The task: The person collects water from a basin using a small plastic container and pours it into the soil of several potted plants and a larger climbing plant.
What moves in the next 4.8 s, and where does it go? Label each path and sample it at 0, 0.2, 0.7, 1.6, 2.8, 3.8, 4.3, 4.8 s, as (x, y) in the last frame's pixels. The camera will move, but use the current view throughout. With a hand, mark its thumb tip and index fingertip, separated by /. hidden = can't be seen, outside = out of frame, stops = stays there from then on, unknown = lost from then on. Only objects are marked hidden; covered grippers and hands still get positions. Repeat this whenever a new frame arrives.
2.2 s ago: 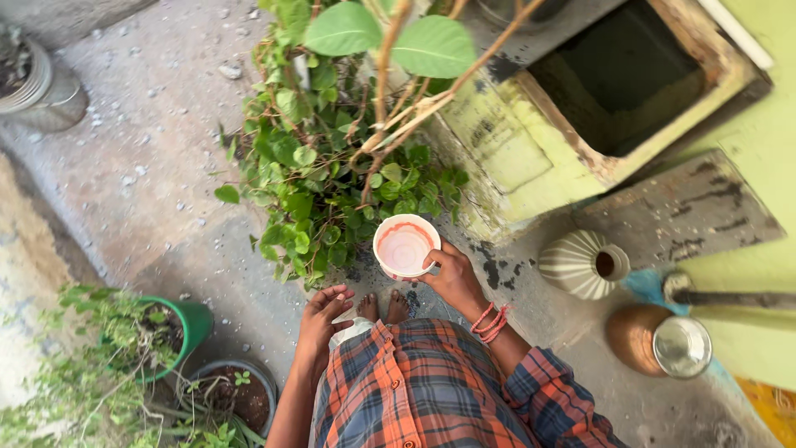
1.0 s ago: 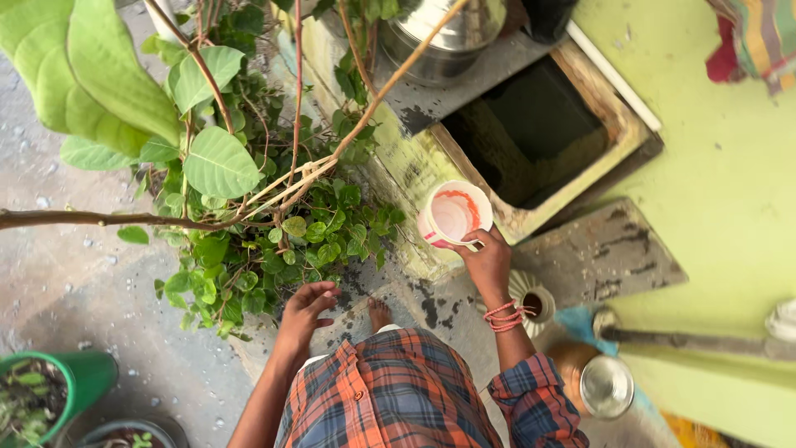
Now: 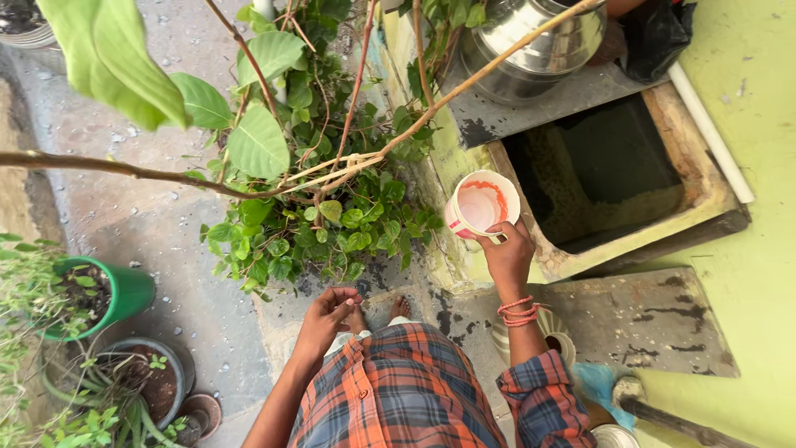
small white and pink plastic container: (483, 205) (489, 204) (565, 192) (591, 193) (576, 191) (574, 188) (586, 179) (579, 165)
left hand: (349, 300)/(354, 293) (359, 297)/(364, 290) (448, 285)/(449, 280) (456, 309)/(455, 303) (456, 318)/(457, 310) stops
right hand: (476, 235)/(489, 231) (481, 236)/(497, 229) (566, 221)/(580, 213) (575, 195)/(589, 183) (569, 198)/(583, 184) (574, 202)/(583, 195) (586, 194)/(597, 187) (587, 189)/(599, 180)

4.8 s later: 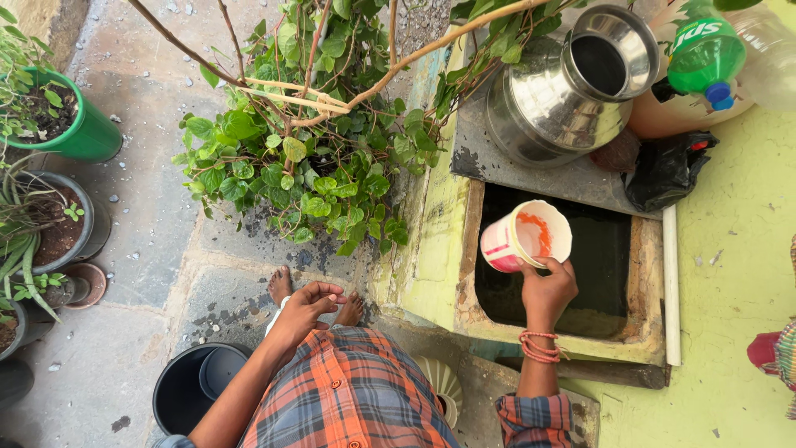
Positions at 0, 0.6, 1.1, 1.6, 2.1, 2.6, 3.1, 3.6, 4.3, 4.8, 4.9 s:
small white and pink plastic container: (525, 236) (402, 230) (331, 251) (293, 262) (267, 261) (257, 266) (206, 214) (141, 146) (159, 73) (142, 32) (133, 21)
left hand: (332, 296)/(340, 293) (327, 289)/(329, 278) (301, 274)/(294, 252) (283, 283)/(272, 258) (249, 286)/(240, 257) (237, 291)/(225, 266) (174, 237)/(179, 212) (95, 198)/(96, 164) (34, 128)/(48, 114) outside/(19, 69) (1, 56)/(24, 59)
right hand: (519, 261)/(534, 260) (407, 264)/(415, 257) (346, 290)/(350, 282) (316, 298)/(312, 289) (275, 307)/(296, 222) (253, 311)/(270, 227) (197, 259)/(229, 180) (128, 186)/(172, 122) (135, 96)/(193, 62) (112, 46)/(172, 27) (105, 34)/(165, 15)

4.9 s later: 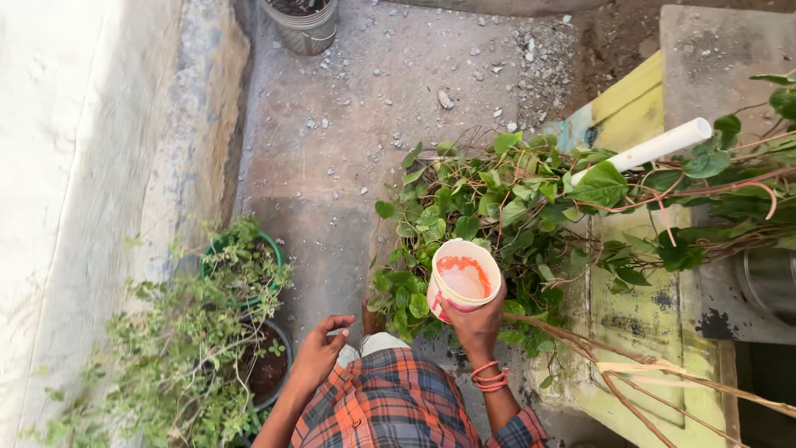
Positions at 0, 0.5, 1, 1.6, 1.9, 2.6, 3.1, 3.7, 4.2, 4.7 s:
small white and pink plastic container: (463, 279) (443, 225) (434, 187) (424, 178) (427, 179) (425, 181) (422, 181) (420, 181) (428, 177) (441, 179)
left hand: (349, 331)/(353, 319) (373, 253)/(382, 248) (372, 213)/(390, 209) (398, 180)/(402, 175) (404, 184)/(409, 178) (389, 200)/(391, 197) (391, 196)/(393, 195) (392, 197)/(394, 194) (394, 196)/(397, 191) (388, 204)/(395, 198)
right hand: (441, 298)/(494, 269) (421, 236)/(477, 221) (414, 189)/(465, 188) (407, 175)/(452, 183) (409, 175)/(454, 185) (410, 173)/(452, 186) (408, 174)/(449, 184) (406, 174)/(447, 184) (417, 168)/(455, 182) (433, 167)/(465, 185)

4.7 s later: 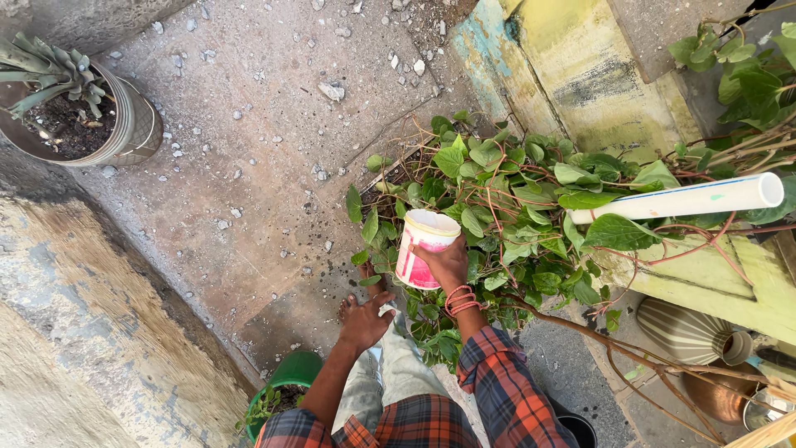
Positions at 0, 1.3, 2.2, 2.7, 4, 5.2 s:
small white and pink plastic container: (427, 249) (410, 240) (376, 191) (382, 187) (379, 189) (378, 201)
left hand: (394, 313)/(392, 292) (365, 295)/(364, 279) (319, 199)/(331, 184) (332, 193)/(347, 179) (328, 183)/(346, 173) (329, 177)/(340, 176)
right hand: (411, 248)/(453, 231) (403, 229)/(437, 234) (371, 176)/(403, 199) (378, 171)/(409, 201) (381, 172)/(405, 209) (372, 184)/(426, 208)

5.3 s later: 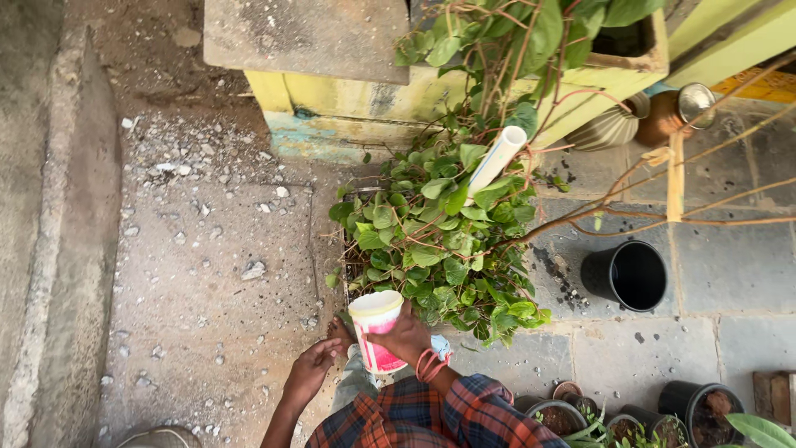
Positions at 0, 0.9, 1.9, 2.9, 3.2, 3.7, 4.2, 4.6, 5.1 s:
small white and pink plastic container: (381, 331) (437, 320) (509, 353) (632, 363) (663, 315) (720, 253) (738, 217) (730, 179) (712, 99)
left hand: (336, 351)/(340, 340) (384, 350)/(382, 326) (490, 387)/(481, 366) (613, 387)/(613, 373) (639, 335)/(639, 321) (695, 272)/(698, 256) (716, 233)/(705, 222) (733, 197)/(717, 189) (714, 117)/(704, 111)
right hand: (366, 336)/(408, 295) (423, 338)/(472, 290) (511, 398)/(541, 329) (625, 400)/(674, 350) (662, 344)/(708, 308) (719, 282)/(762, 245) (752, 248)/(787, 212) (766, 212)/(777, 181) (752, 155)/(752, 134)

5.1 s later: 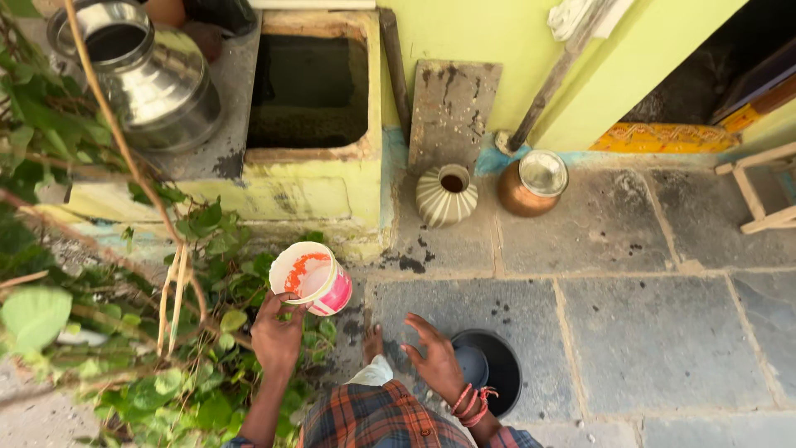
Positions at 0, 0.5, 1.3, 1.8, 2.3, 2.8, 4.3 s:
small white and pink plastic container: (311, 279) (330, 157) (328, 108) (309, 120) (303, 115) (307, 110) (334, 91)
left hand: (306, 304)/(293, 296) (332, 182)/(323, 174) (331, 119)/(331, 116) (321, 125)/(318, 124) (322, 122)/(321, 119) (325, 119)/(324, 116) (337, 109)/(329, 105)
right hand: (403, 347)/(406, 317) (427, 241)/(424, 220) (437, 149)/(429, 136) (426, 134)/(420, 119) (426, 132)/(421, 117) (424, 135)/(420, 119) (429, 146)/(423, 131)

